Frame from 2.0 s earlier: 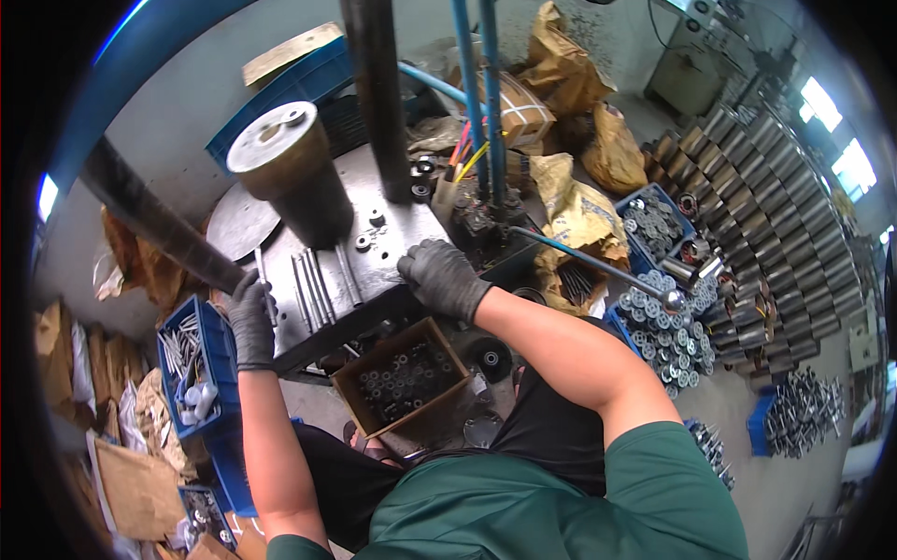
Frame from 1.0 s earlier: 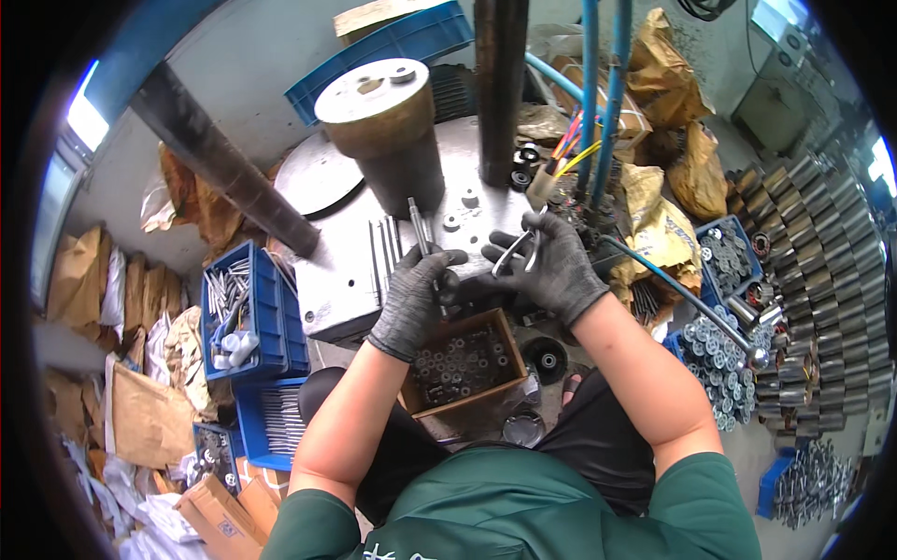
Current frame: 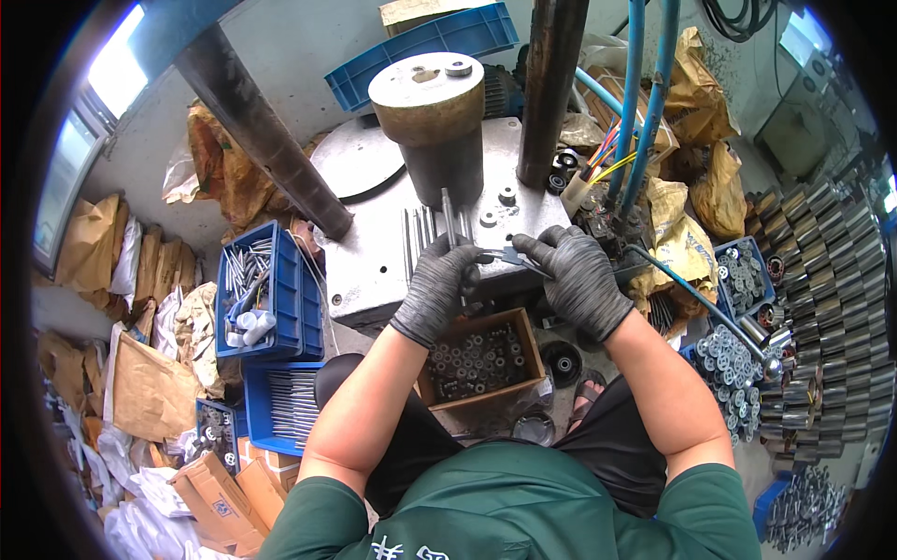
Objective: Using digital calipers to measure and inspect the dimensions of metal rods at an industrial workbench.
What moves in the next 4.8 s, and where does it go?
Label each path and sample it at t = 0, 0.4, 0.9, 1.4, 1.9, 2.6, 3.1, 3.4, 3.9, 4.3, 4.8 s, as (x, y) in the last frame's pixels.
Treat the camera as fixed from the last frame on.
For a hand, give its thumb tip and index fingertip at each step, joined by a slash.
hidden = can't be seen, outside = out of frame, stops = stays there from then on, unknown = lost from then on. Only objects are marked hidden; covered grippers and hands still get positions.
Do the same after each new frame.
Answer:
metal circlip pliers: (516, 258) (556, 230) (559, 261) (534, 277) (524, 281) (534, 246) (518, 228) (534, 213) (560, 191) (541, 225) (525, 244)
steel rod: (451, 234) (474, 232) (498, 253) (500, 257) (499, 251) (449, 202) (452, 205) (449, 215) (451, 219) (471, 223) (473, 229)
left hand: (471, 248)/(471, 248) (464, 246)/(471, 244) (473, 258)/(481, 250) (467, 266)/(489, 251) (468, 272)/(491, 245) (437, 233)/(445, 207) (439, 237)/(458, 216) (436, 236)/(467, 219) (452, 242)/(470, 222) (484, 260)/(482, 244) (488, 256)/(487, 255)
right hand: (549, 269)/(519, 242) (557, 255)/(554, 221) (567, 287)/(547, 257) (547, 299)/(526, 272) (540, 302)/(517, 274) (550, 252)/(535, 234) (534, 235)/(528, 218) (535, 224)/(535, 212) (536, 215)/(543, 203) (517, 251)/(518, 241) (509, 264)/(508, 253)

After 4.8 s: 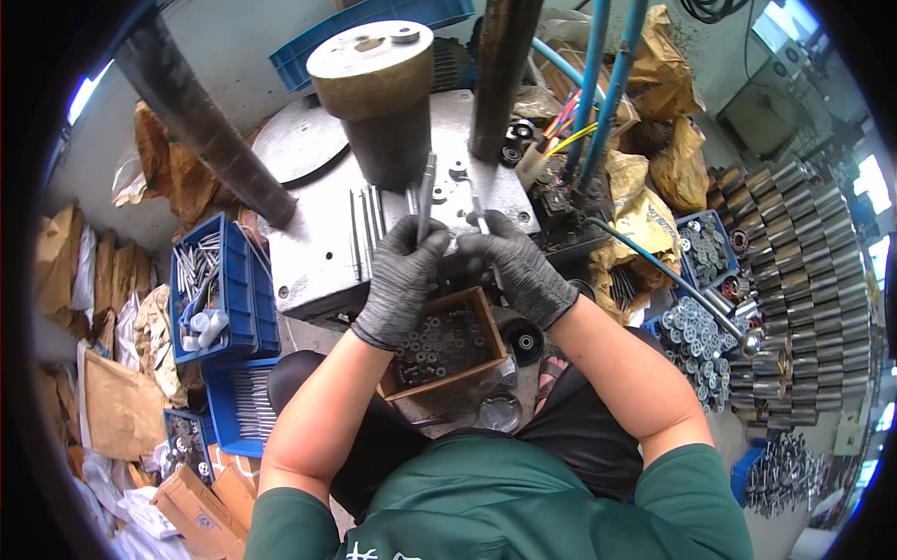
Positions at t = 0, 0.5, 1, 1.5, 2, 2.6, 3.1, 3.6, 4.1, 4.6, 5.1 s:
metal circlip pliers: (481, 220) (473, 237) (468, 238) (527, 212) (534, 243) (510, 270) (492, 265) (536, 219) (490, 215) (488, 194) (525, 170)
steel rod: (425, 206) (390, 203) (390, 202) (439, 210) (453, 237) (459, 262) (421, 255) (302, 230) (295, 226) (296, 234) (296, 234)
steel rod: (353, 234) (353, 234) (353, 234) (353, 234) (353, 234) (353, 234) (353, 234) (353, 234) (353, 234) (334, 236) (279, 228)
left hand: (441, 235)/(440, 234) (420, 225)/(420, 233) (423, 229)/(420, 231) (419, 232)/(431, 215) (430, 252)/(438, 226) (450, 257)/(465, 253) (417, 235)/(457, 243) (302, 235)/(302, 215) (336, 233)/(324, 217) (351, 247)/(338, 220) (304, 212)/(285, 189)
right hand: (464, 243)/(463, 231) (508, 246)/(481, 221) (507, 247)/(478, 222) (525, 234)/(521, 201) (535, 259)/(519, 224) (528, 292)/(496, 258) (500, 302)/(472, 266) (523, 251)/(517, 231) (493, 226)/(496, 210) (490, 208)/(493, 198) (507, 193)/(513, 176)

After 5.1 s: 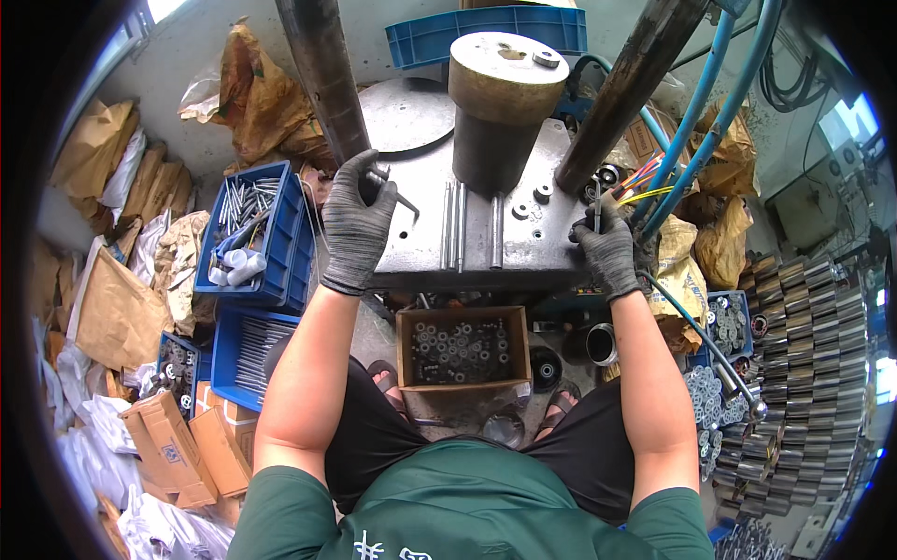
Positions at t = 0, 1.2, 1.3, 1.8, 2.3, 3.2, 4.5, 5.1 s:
metal circlip pliers: (597, 210) (581, 235) (582, 236) (576, 245) (571, 240) (548, 240) (552, 254) (595, 246)
steel rod: (388, 190) (536, 228) (538, 223) (551, 234) (539, 232) (477, 205) (488, 199) (520, 228)
left hand: (392, 185)/(381, 157) (544, 246)/(537, 249) (544, 249)/(538, 254) (541, 255)/(530, 247) (526, 252)/(522, 242) (496, 225)/(497, 228) (497, 227)/(500, 227) (500, 241)/(504, 230)
right hand: (575, 227)/(585, 212) (550, 260)/(557, 245) (552, 259)/(559, 245) (549, 261)/(557, 252) (556, 250)/(551, 245) (569, 271)/(560, 223) (571, 266)/(552, 237) (592, 265)/(592, 234)

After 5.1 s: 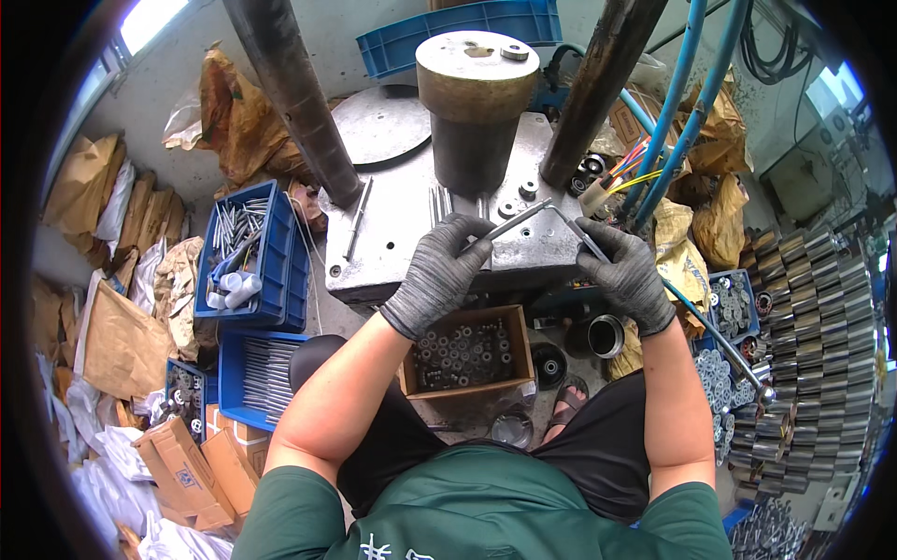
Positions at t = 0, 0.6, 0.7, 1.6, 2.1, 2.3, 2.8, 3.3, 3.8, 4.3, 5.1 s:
metal circlip pliers: (584, 238) (550, 272) (545, 278) (534, 283) (533, 275) (575, 241) (549, 247) (568, 252) (571, 248) (541, 253) (535, 265)
steel rod: (502, 228) (516, 252) (518, 253) (519, 253) (505, 232) (480, 211) (467, 203) (472, 202) (511, 239) (485, 215) (461, 213)
left hand: (486, 242)/(489, 231) (489, 252)/(504, 245) (490, 256)/(507, 246) (483, 262)/(512, 243) (471, 243)/(500, 224) (466, 227)/(486, 203) (447, 215)/(477, 202) (459, 220)/(484, 201) (522, 271)/(521, 260) (497, 250)/(494, 248) (483, 241)/(478, 242)
right hand: (583, 258)/(580, 226) (562, 298)/(547, 268) (556, 302)/(537, 272) (549, 310)/(531, 277) (535, 307)/(518, 272) (564, 273)/(558, 244) (566, 260)/(556, 232) (569, 260)/(569, 247) (542, 271)/(545, 248) (518, 276)/(524, 241) (555, 278)/(548, 253)

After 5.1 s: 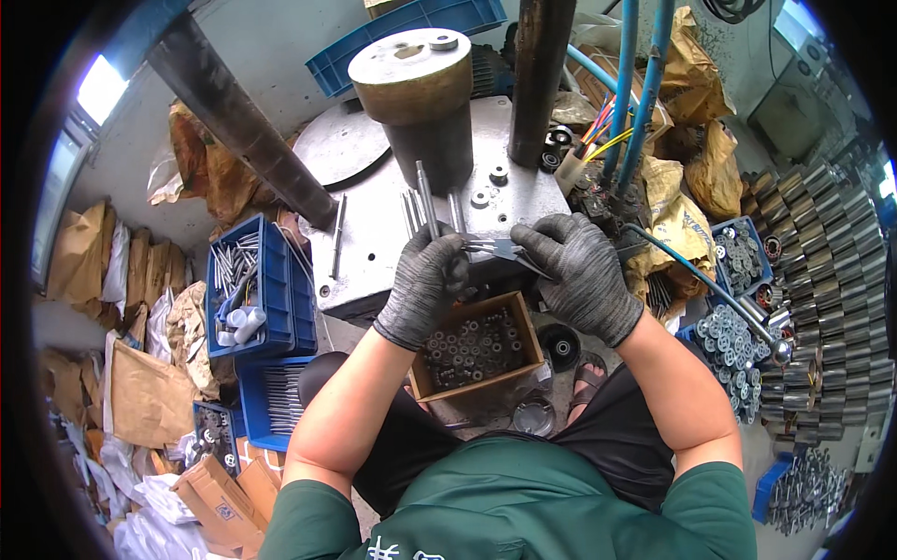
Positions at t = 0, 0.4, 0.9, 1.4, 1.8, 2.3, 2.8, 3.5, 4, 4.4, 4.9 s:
metal circlip pliers: (510, 251) (507, 249) (532, 235) (560, 236) (551, 265) (539, 280) (532, 274) (558, 215) (531, 246) (521, 249) (558, 207)
steel rod: (430, 213) (417, 212) (440, 211) (459, 241) (478, 269) (485, 283) (469, 276) (333, 230) (325, 226) (332, 237) (332, 237)
steel rod: (406, 218) (406, 218) (406, 218) (406, 218) (406, 218) (406, 218) (406, 218) (406, 218) (406, 218) (391, 241) (380, 221)
left hand: (456, 236)/(453, 238) (457, 237)/(453, 238) (458, 232)/(466, 217) (459, 249)/(467, 224) (474, 267)/(486, 250) (487, 269)/(502, 263) (462, 253)/(495, 255) (350, 234)/(348, 210) (360, 229)/(352, 214) (398, 237)/(382, 216) (380, 221)/(386, 203)
right hand: (534, 260)/(521, 236) (544, 262)/(517, 233) (553, 251)/(535, 223) (566, 255)/(556, 220) (566, 288)/(541, 255) (559, 303)/(533, 275) (542, 296)/(520, 259) (559, 240)/(551, 217) (538, 245)/(529, 229) (536, 250)/(529, 240) (537, 232)/(540, 218)

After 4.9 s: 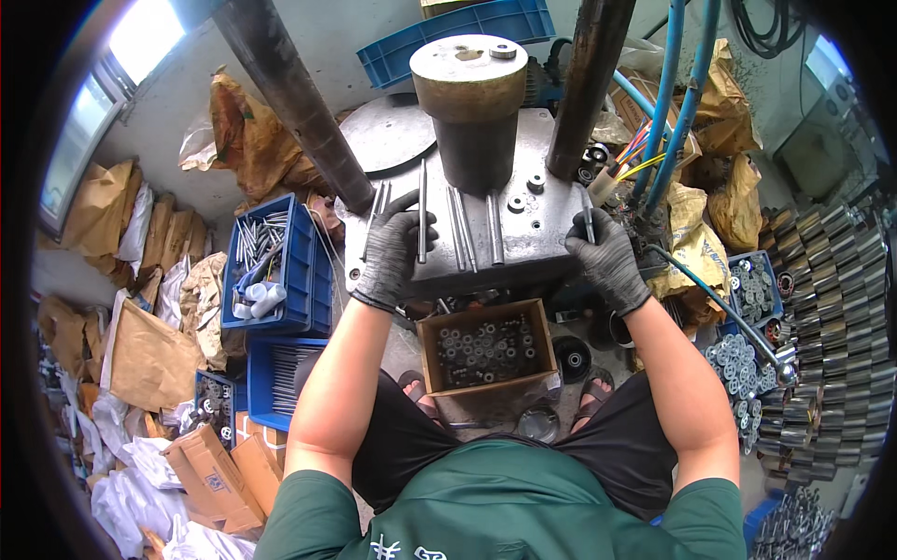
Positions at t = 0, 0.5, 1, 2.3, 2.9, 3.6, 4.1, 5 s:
metal circlip pliers: (587, 220) (567, 229) (546, 243) (585, 228) (576, 267) (545, 283) (542, 277) (540, 261)
steel rod: (422, 211) (513, 228) (465, 210) (502, 215) (529, 251) (529, 253) (507, 233) (410, 211)
left hand: (417, 213)/(422, 198) (532, 256)/(531, 256) (496, 237)/(504, 240) (487, 238)/(496, 231) (501, 257)/(511, 248) (496, 268)/(517, 247) (479, 240)/(507, 224) (446, 220)/(478, 199)
right hand: (566, 242)/(570, 229) (544, 256)/(545, 231) (576, 274)/(559, 225) (584, 247)/(583, 218) (582, 288)/(566, 262) (556, 305)/(537, 277) (546, 299)/(527, 269) (551, 262)/(549, 252)

